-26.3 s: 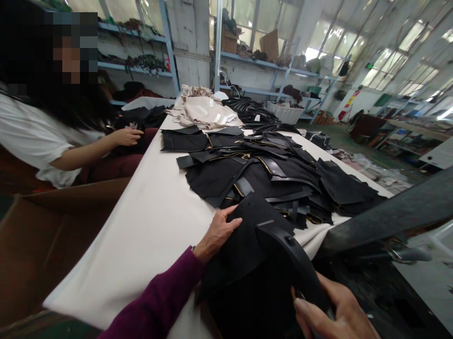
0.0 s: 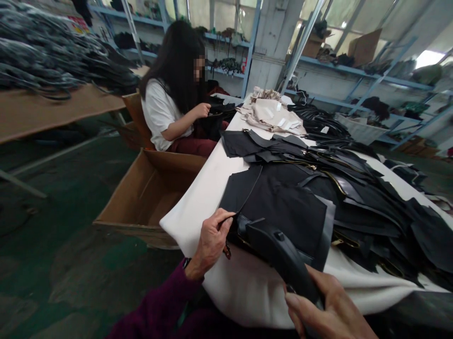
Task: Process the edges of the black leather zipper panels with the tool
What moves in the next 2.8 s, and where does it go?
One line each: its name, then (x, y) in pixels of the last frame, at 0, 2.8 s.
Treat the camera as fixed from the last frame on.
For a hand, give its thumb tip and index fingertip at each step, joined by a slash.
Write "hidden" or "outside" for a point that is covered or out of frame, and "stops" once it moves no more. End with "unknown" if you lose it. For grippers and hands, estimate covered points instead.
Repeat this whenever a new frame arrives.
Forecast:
black handheld edge tool: (281, 254) (303, 277)
black leather zipper panel: (276, 207) (248, 194)
left hand: (233, 218)/(239, 216) (249, 248)/(258, 244)
right hand: (287, 293)/(294, 304) (300, 305)/(308, 321)

